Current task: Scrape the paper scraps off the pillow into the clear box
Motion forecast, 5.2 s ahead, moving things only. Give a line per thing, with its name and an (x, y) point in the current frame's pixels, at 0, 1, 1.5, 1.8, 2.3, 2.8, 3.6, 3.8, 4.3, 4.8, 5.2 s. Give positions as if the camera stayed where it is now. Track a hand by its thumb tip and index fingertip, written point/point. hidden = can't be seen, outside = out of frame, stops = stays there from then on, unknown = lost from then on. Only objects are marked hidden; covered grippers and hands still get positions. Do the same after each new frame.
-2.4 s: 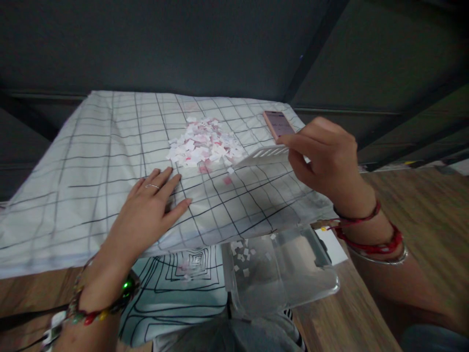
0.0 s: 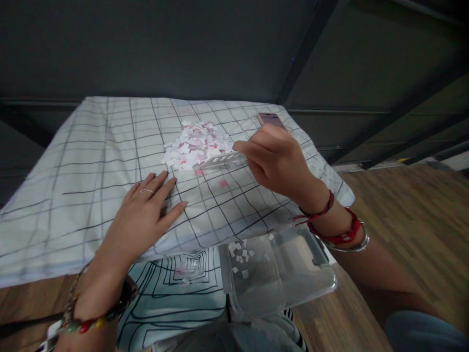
white slotted plastic scraper: (224, 160) (220, 161) (216, 159) (220, 163) (235, 162) (245, 156) (226, 178) (229, 165) (262, 157) (262, 155) (261, 153)
bunch of pink paper scraps: (223, 183) (223, 183) (223, 183) (223, 183) (223, 183) (223, 183) (216, 190) stops
right hand: (249, 150)/(232, 153) (242, 152)/(232, 153) (236, 148)/(229, 155) (239, 152)/(233, 159) (260, 150)/(250, 158) (265, 147)/(259, 154) (255, 164)/(239, 167) (261, 155)/(245, 157) (288, 152)/(274, 153) (287, 151)/(274, 150) (285, 149)/(274, 147)

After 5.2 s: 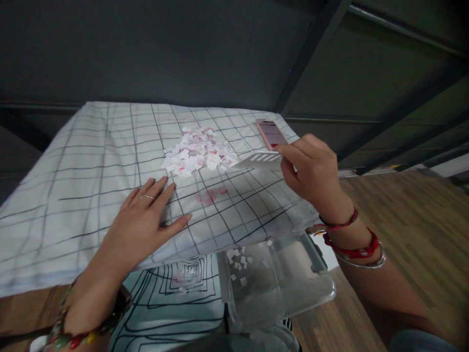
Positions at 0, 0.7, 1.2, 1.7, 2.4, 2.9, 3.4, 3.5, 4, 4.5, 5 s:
white slotted plastic scraper: (259, 160) (258, 167) (235, 176) (231, 190) (214, 201) (183, 226) (176, 235) (173, 248) (199, 242) (254, 156) (251, 164)
bunch of pink paper scraps: (213, 196) (213, 196) (213, 196) (215, 200) (203, 213) (200, 222) (197, 231) (195, 235) (185, 280) stops
left hand: (184, 215)/(172, 187) (185, 214)/(174, 187) (184, 214)/(174, 186) (185, 214)/(173, 187) (173, 236)/(151, 194) (167, 247)/(143, 198) (163, 251)/(144, 198) (160, 252)/(144, 198) (156, 258)/(146, 199) (210, 206)/(188, 175) (212, 207)/(195, 182)
right hand: (283, 157)/(272, 155) (284, 162)/(271, 166) (262, 169)/(250, 171) (262, 181)/(247, 183) (242, 198)/(228, 189) (207, 234)/(193, 219) (204, 242)/(190, 228) (201, 253)/(189, 238) (237, 247)/(215, 232) (282, 152)/(265, 146) (278, 159)/(262, 159)

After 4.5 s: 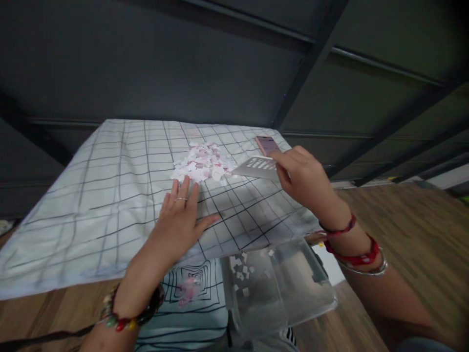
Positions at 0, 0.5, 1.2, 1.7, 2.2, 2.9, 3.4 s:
white slotted plastic scraper: (256, 168) (254, 176) (235, 175) (241, 186) (241, 191) (288, 230) (269, 174)
left hand: (217, 213)/(196, 185) (218, 214)/(202, 191) (217, 214)/(203, 191) (218, 215)/(203, 191) (221, 221)/(205, 192) (239, 241)/(223, 205) (234, 218)/(220, 194)
right hand: (281, 165)/(266, 160) (278, 172)/(264, 172) (255, 169)/(243, 173) (259, 175)/(247, 180) (269, 182)/(253, 184) (331, 230)/(314, 230) (290, 170)/(278, 171)

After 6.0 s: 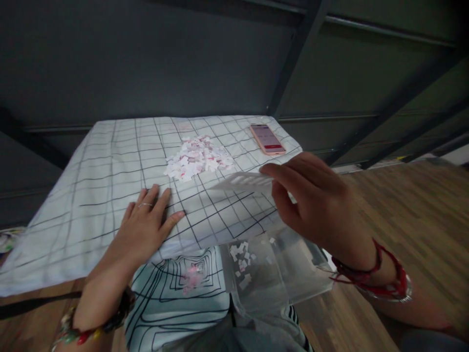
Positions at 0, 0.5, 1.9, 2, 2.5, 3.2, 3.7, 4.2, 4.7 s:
white slotted plastic scraper: (242, 182) (231, 163) (191, 179) (201, 176) (200, 171) (208, 187) (222, 195) (245, 185) (236, 188)
right hand: (275, 182)/(257, 174) (254, 160)/(241, 157) (213, 167)/(202, 171) (221, 165)/(206, 167) (218, 163)/(204, 162) (233, 170)/(216, 176) (244, 171)/(226, 181) (277, 172)/(259, 180) (265, 168)/(247, 176)

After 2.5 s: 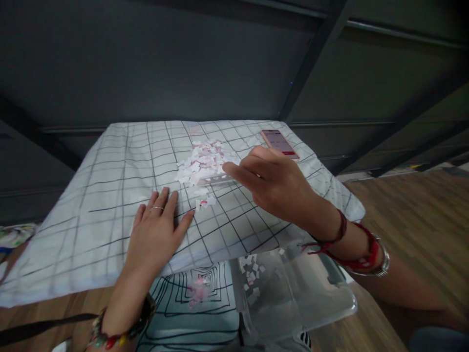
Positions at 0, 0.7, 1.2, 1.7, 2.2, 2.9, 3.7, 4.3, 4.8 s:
white slotted plastic scraper: (217, 180) (224, 197) (238, 206) (264, 196) (254, 199) (238, 212) (299, 220) (276, 179) (248, 177)
left hand: (189, 212)/(175, 194) (178, 209)/(165, 188) (175, 210)/(165, 187) (177, 210)/(169, 190) (178, 210)/(171, 192) (182, 215)/(181, 195) (247, 238)/(235, 207) (205, 209)/(193, 187) (204, 209)/(186, 192)
right hand: (238, 173)/(221, 170) (253, 180)/(232, 185) (264, 181)/(242, 190) (301, 184)/(279, 191) (287, 179)/(266, 186) (263, 191)/(242, 198) (338, 207)/(318, 211) (313, 172)/(279, 160) (274, 169)/(250, 165)

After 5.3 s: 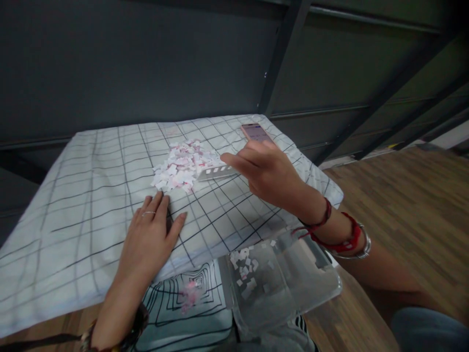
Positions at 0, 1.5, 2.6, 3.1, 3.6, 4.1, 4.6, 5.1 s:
white slotted plastic scraper: (216, 173) (194, 276) (195, 184) (197, 187) (194, 196) (191, 214) (196, 226) (271, 226)
right hand: (240, 162)/(219, 161) (237, 262)/(217, 254) (219, 172)/(200, 174) (227, 177)/(208, 178) (232, 189)/(213, 190) (229, 208)/(207, 208) (222, 197)/(211, 210) (303, 209)/(287, 220)

